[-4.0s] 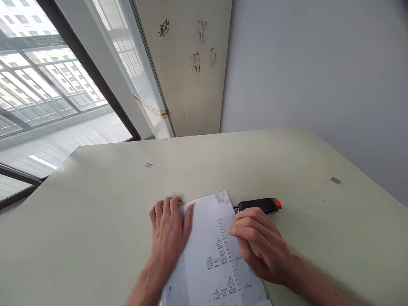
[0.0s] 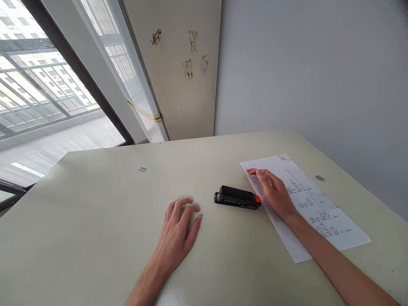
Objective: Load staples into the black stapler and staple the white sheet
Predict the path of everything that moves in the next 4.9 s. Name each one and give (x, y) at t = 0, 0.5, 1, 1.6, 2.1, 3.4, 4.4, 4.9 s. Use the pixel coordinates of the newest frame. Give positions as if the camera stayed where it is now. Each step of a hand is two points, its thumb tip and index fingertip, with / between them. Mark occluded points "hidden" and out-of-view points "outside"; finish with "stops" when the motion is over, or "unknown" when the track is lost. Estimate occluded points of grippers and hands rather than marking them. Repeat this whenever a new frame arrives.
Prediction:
black stapler with orange button: (238, 198) (238, 198) (237, 200) (224, 219) (223, 218) (218, 236) (229, 202) (226, 207)
left hand: (197, 219)/(200, 213) (197, 219)/(201, 214) (198, 220)/(201, 214) (207, 229)/(205, 222) (206, 227)/(202, 209) (174, 200)/(199, 201) (182, 205)/(190, 209) (186, 209)/(193, 198)
right hand: (260, 171)/(250, 176) (263, 172)/(257, 182) (235, 206)/(233, 198) (235, 203)/(227, 207) (237, 198)/(229, 206) (222, 227)/(210, 232) (232, 207)/(230, 199) (230, 213)/(226, 204)

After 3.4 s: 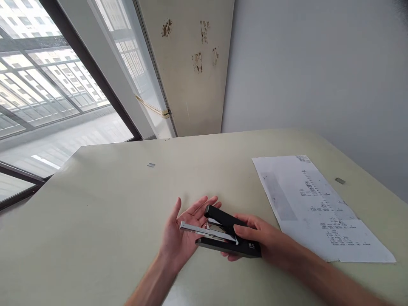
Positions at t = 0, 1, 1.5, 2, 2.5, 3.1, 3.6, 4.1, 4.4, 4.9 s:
black stapler with orange button: (229, 235) (241, 201) (238, 206) (237, 206) (234, 206) (234, 206) (234, 206) (237, 205) (236, 207) (233, 205)
silver strip of staples: hidden (197, 221) (196, 221) (200, 224) (220, 246) (258, 188) (256, 185) stops
left hand: (183, 196)/(208, 199) (191, 202)/(199, 206) (195, 206)/(201, 195) (193, 207)/(207, 200) (208, 212)/(236, 218) (206, 210)/(230, 218) (206, 210)/(225, 219) (205, 217)/(198, 206) (212, 222)/(200, 197) (216, 233)/(208, 201)
right hand: (233, 226)/(219, 230) (243, 206)/(241, 197) (240, 212)/(236, 202) (243, 224)/(236, 217) (223, 251)/(219, 233) (258, 195)/(259, 186) (256, 190)/(257, 181) (249, 215)/(246, 200) (247, 217)/(249, 209) (245, 214)/(243, 204)

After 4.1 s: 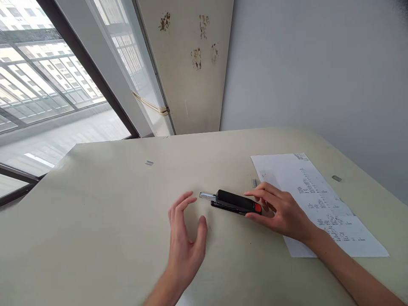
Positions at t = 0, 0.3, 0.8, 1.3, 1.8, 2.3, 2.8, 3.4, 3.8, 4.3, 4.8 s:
black stapler with orange button: (237, 203) (236, 205) (233, 202) (211, 197) (186, 180) (159, 162) (155, 162) stops
left hand: (204, 215)/(197, 204) (211, 220)/(199, 195) (215, 230)/(208, 199) (204, 211)/(188, 190) (180, 188)/(169, 174) (155, 169)/(143, 159) (156, 181)/(143, 171) (171, 194)/(164, 202) stops
right hand: (247, 213)/(245, 198) (245, 215)/(248, 207) (244, 212)/(242, 202) (243, 214)/(233, 187) (242, 214)/(231, 191) (241, 212)/(231, 193) (240, 216)/(227, 208) (232, 224)/(227, 230) stops

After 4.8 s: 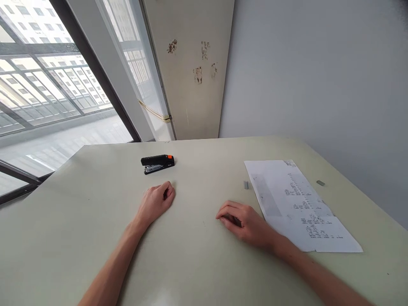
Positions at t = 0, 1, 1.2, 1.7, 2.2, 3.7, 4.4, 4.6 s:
white printed paper sheet: (296, 202) (296, 202) (293, 202) (286, 205) (257, 212) (169, 222) stops
silver strip of staples: (246, 184) (246, 184) (246, 184) (241, 186) (218, 191) (139, 196) stops
left hand: (170, 192)/(164, 197) (171, 190)/(162, 196) (170, 190)/(162, 197) (170, 190)/(162, 197) (195, 197)/(191, 195) (126, 190)/(124, 182) (126, 194)/(132, 190) (126, 194)/(132, 191)
right hand: (224, 220)/(219, 225) (265, 174)/(260, 177) (278, 170)/(275, 171) (270, 172)/(265, 173) (244, 183)/(239, 184) (246, 183)/(244, 189) (242, 185)/(241, 192) (243, 186)/(241, 192)

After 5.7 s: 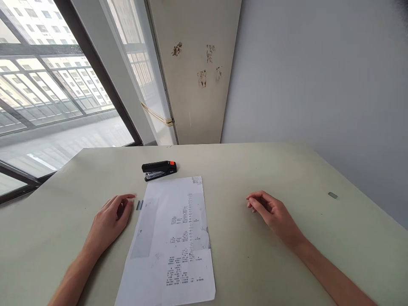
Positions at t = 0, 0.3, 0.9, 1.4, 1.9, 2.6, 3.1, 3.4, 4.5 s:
black stapler with orange button: (159, 170) (159, 170) (159, 170) (159, 170) (159, 170) (162, 168) (236, 205) (247, 205) (252, 212)
left hand: (133, 203)/(135, 200) (132, 203)/(135, 200) (132, 203)/(135, 200) (132, 203)/(134, 200) (133, 193)/(134, 190) (158, 168)/(155, 163) (236, 207)/(230, 196) (248, 210)/(243, 200) (234, 222)/(237, 206)
right hand: (250, 199)/(248, 205) (251, 199)/(248, 204) (250, 199)/(248, 205) (249, 199)/(248, 205) (250, 199)/(248, 204) (249, 198)/(246, 204) (259, 190)/(254, 198) (265, 186)/(260, 194) (264, 188)/(254, 191)

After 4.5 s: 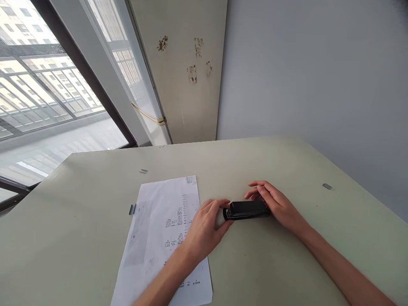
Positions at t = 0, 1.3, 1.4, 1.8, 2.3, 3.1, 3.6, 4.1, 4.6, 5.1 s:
black stapler with orange button: (247, 210) (249, 210) (252, 209) (260, 204) stops
silver strip of staples: (133, 210) (133, 210) (133, 210) (133, 210) (133, 210) (133, 210) (156, 209) (183, 208) (214, 206) (223, 207)
left hand: (230, 221)/(231, 206) (228, 216)/(229, 216) (226, 215)/(228, 214) (222, 212)/(225, 212) (214, 200)/(207, 190) (139, 178)/(137, 171) (138, 205)/(119, 208) (158, 203)/(152, 206) (216, 212)/(212, 211) (225, 204)/(226, 208)
right hand: (258, 185)/(249, 189) (246, 218)/(243, 210) (248, 216)/(246, 208) (257, 210)/(255, 204) (266, 194)/(258, 193) (264, 188)/(260, 192) stops

